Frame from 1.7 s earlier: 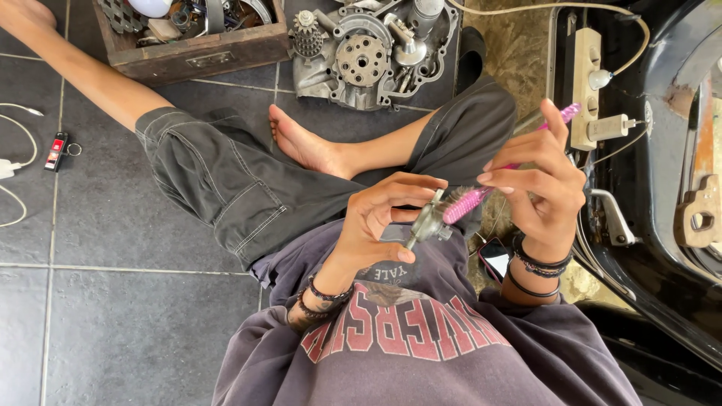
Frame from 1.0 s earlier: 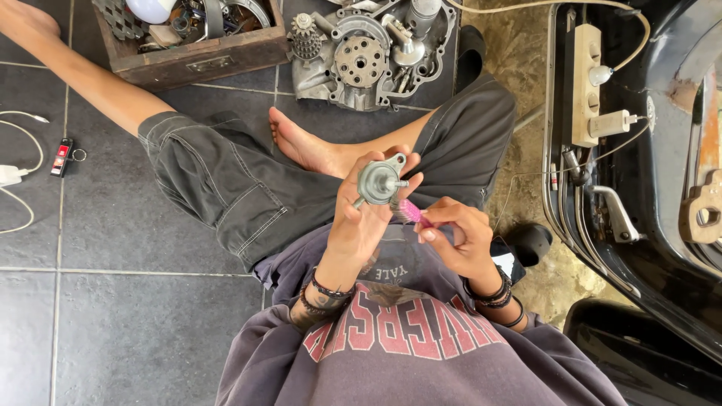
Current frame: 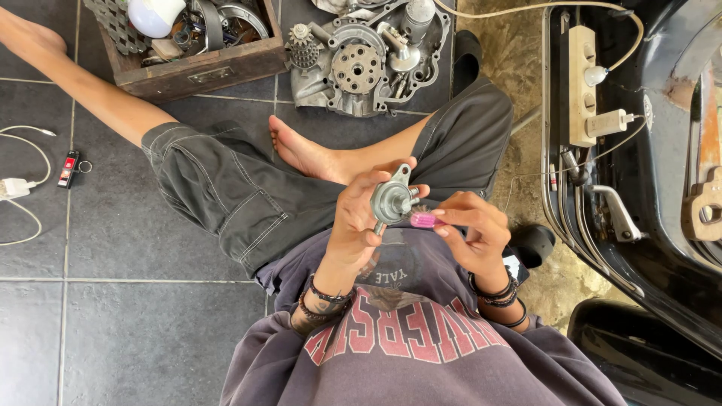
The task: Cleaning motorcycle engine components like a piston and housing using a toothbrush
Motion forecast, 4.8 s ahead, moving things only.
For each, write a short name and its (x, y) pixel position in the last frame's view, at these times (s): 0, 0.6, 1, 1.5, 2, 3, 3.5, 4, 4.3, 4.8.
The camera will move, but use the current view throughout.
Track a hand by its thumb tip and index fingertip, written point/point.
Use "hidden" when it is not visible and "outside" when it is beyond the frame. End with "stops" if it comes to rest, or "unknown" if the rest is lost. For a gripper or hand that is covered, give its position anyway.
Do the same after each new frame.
pink toothbrush: (431, 220) (432, 217) (432, 214) (432, 213) (430, 213) (455, 196) (448, 207) (440, 224) (438, 214) (458, 210)
left hand: (377, 247)/(389, 178) (405, 240)/(392, 174) (423, 242)/(385, 161) (426, 237)/(391, 160) (425, 241)/(387, 163) (411, 245)/(372, 154) (422, 254)/(392, 168) (415, 253)/(387, 170) stops
right hand: (436, 225)/(434, 215) (432, 220)/(430, 208) (431, 222)/(434, 210) (425, 226)/(440, 206) (427, 226)/(437, 209) (448, 213)/(459, 200) (438, 217)/(452, 207) (418, 233)/(431, 217) (441, 221)/(424, 218) (456, 218)/(434, 204)

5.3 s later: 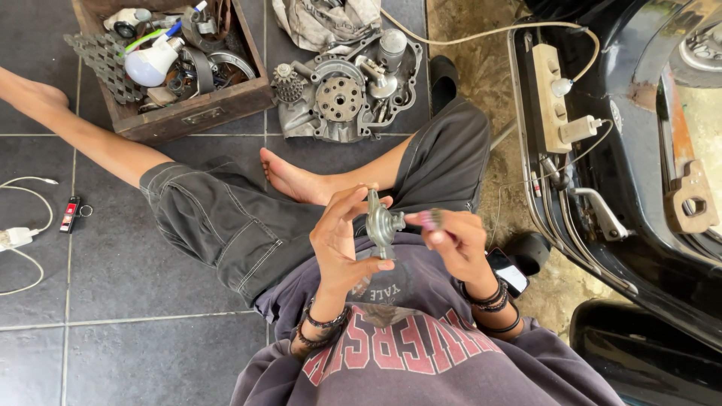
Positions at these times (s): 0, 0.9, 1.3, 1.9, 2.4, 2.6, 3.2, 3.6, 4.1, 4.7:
pink toothbrush: (430, 223) (406, 220) (423, 224) (437, 224) (439, 228) (424, 234) (433, 230) (453, 222) (417, 231) (411, 241)
right hand: (427, 231)/(414, 232) (418, 227)/(396, 237) (426, 231)/(402, 237) (436, 233)/(405, 240) (436, 235)/(403, 242) (426, 241)/(402, 250) (432, 240)/(403, 245) (452, 229)/(416, 237) (414, 242)/(404, 254) (410, 246)/(400, 265)

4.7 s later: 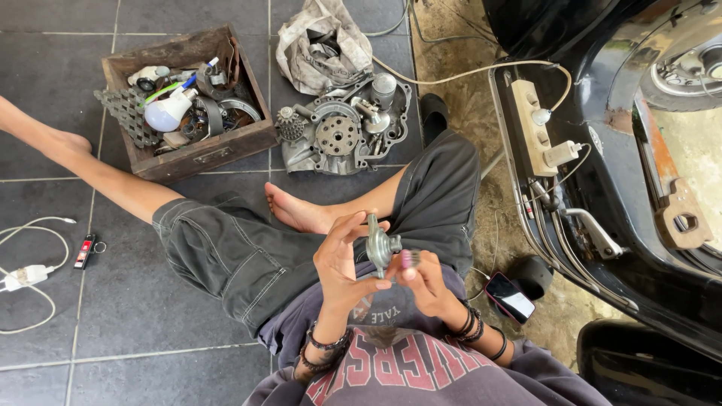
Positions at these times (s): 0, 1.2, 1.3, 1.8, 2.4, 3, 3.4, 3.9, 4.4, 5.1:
pink toothbrush: (406, 261) (408, 259) (428, 251) (434, 248) (404, 242) (402, 246) (398, 247) (415, 240) (421, 238) (424, 245)
right hand: (405, 265)/(397, 284) (410, 263)/(404, 278) (426, 257)/(399, 269) (430, 256)/(399, 267) (412, 251)/(394, 268) (406, 252)/(395, 272) (404, 253)/(402, 275) (419, 246)/(393, 257) (423, 247)/(398, 257) (423, 252)/(401, 269)

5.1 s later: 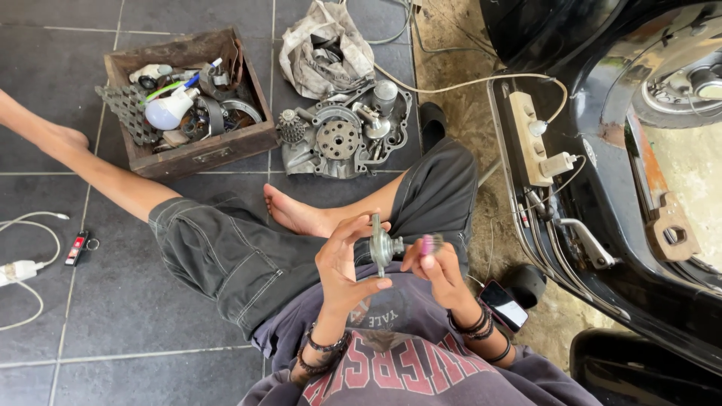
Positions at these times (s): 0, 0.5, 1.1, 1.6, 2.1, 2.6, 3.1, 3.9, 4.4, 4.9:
small round metal fuel valve: (382, 246) (380, 246) (347, 228) (352, 232) (365, 237) (365, 237) (354, 235) (386, 257) stops
pink toothbrush: (426, 247) (409, 252) (393, 259) (400, 258) (400, 262) (402, 260) (400, 264) (415, 259) (410, 264) (407, 261)
left hand: (397, 284)/(369, 218) (395, 286)/(370, 218) (348, 263)/(336, 198) (372, 261)/(331, 200) (390, 270)/(346, 205) (390, 262)/(349, 205) (372, 267)/(334, 205) (391, 299)/(364, 208) stops
right hand: (425, 254)/(402, 270) (409, 260)/(394, 279) (397, 272)/(375, 263) (410, 271)/(381, 263) (404, 273)/(393, 276) (404, 270)/(394, 277) (404, 274)/(390, 273) (422, 271)/(398, 283) (418, 274)/(396, 289) (414, 273)/(395, 295)

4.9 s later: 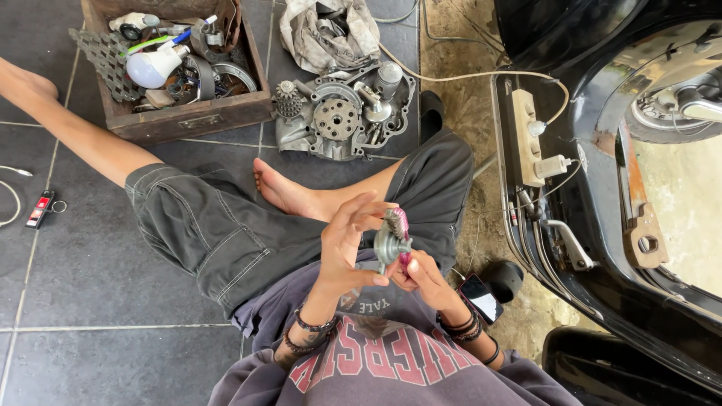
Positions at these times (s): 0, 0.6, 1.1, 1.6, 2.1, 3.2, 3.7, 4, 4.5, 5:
small round metal fuel valve: (388, 244) (382, 243) (372, 224) (345, 237) (354, 231) (374, 241) (395, 190) (410, 199) (415, 196) (416, 201)
pink toothbrush: (405, 248) (403, 248) (408, 254) (413, 228) (401, 223) (397, 243) (456, 187) (475, 184) (472, 189) (483, 198)
left hand: (390, 289)/(371, 192) (383, 285)/(379, 205) (351, 252)/(382, 203) (317, 249)/(360, 220) (326, 234)/(372, 214) (349, 256)/(386, 217) (391, 234)/(391, 143) (430, 244)/(401, 148) (433, 254)/(409, 153) (435, 256)/(415, 156)
right hand: (411, 260)/(390, 281) (407, 264)/(385, 280) (411, 266)/(400, 264) (419, 237)/(407, 236) (399, 232)/(389, 225) (393, 245)/(394, 240) (460, 208)/(427, 171) (437, 212)/(429, 173) (443, 206)/(418, 176) (451, 207)/(430, 174)

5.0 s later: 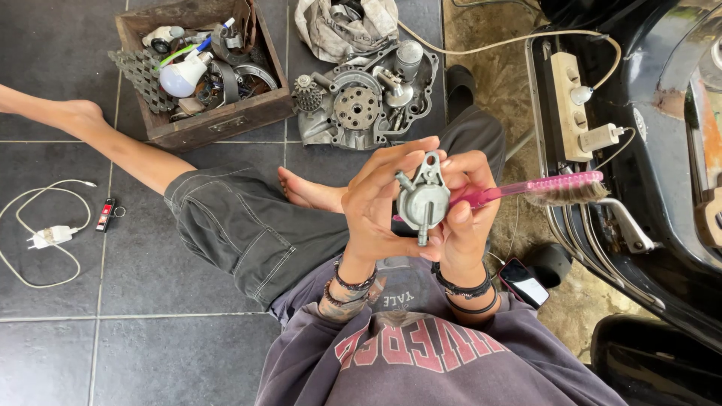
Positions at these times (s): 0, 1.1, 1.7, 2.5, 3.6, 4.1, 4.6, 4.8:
small round metal fuel valve: (424, 201) (407, 215) (409, 217) (407, 214) (406, 227) (409, 228) stops
pink toothbrush: (499, 193) (460, 213) (456, 191) (456, 212) (452, 207) (461, 205) (442, 234) (443, 223)
left hand: (444, 259)/(418, 155) (427, 280)/(399, 173) (431, 274)/(404, 182) (429, 272)/(406, 181) (420, 295)/(407, 193) (426, 297)/(408, 195) (430, 289)/(414, 188) (434, 289)/(415, 192)
right hand: (462, 205)/(442, 168) (461, 225)/(434, 203) (458, 200)/(453, 186) (459, 221)/(453, 211) (450, 217)/(447, 209) (461, 209)/(455, 199) (444, 235)/(429, 226) (446, 223)/(433, 216)

